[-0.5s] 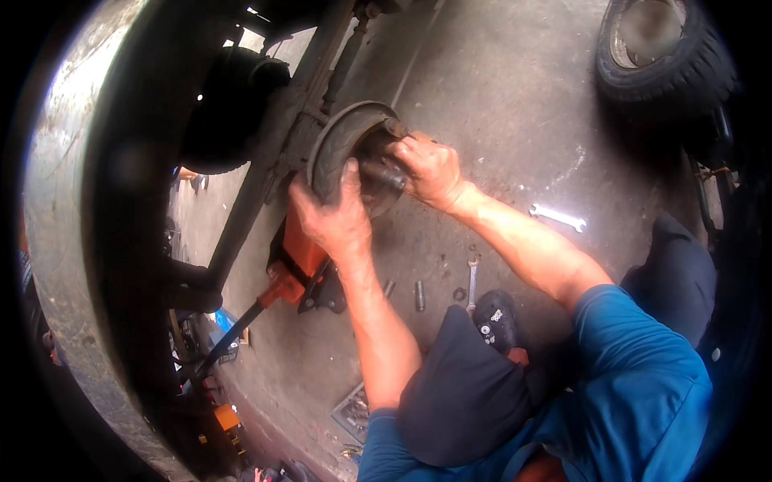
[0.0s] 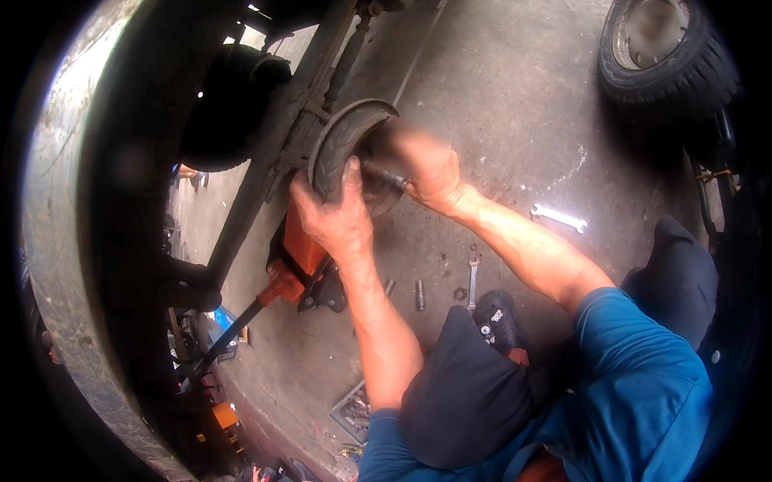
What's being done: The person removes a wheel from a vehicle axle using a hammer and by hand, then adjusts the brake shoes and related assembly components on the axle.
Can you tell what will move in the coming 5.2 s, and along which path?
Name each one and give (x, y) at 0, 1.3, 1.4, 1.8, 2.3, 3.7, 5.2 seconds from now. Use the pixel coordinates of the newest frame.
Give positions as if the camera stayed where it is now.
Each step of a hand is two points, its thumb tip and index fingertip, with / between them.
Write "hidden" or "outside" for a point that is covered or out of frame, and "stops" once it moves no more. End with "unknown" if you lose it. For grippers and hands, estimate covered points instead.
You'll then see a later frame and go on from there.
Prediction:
right hand: (388, 160)/(390, 144) (391, 155)/(397, 144) (390, 156)/(396, 144) (390, 159)/(394, 146) (390, 160)/(395, 145) (389, 159)/(393, 149) (441, 214)/(444, 199)

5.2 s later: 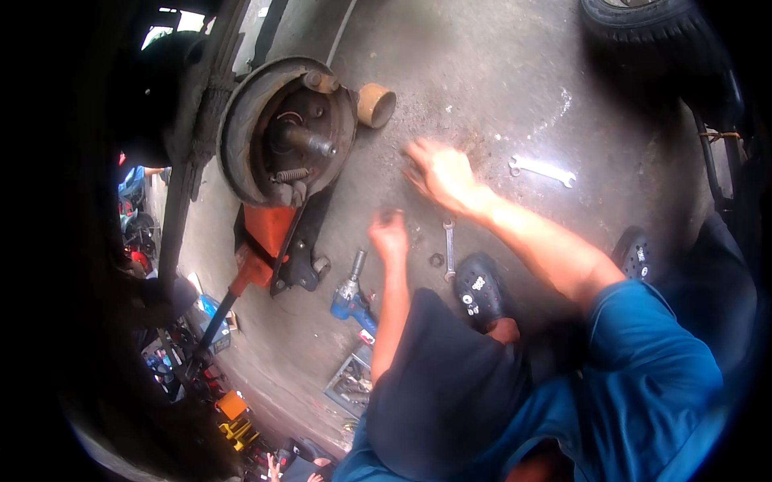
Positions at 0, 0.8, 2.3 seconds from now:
left hand: (400, 209)/(396, 206) (282, 177)/(277, 171) (281, 164)/(293, 147)
right hand: (413, 170)/(414, 153) (449, 203)/(447, 189) (425, 177)/(415, 177)

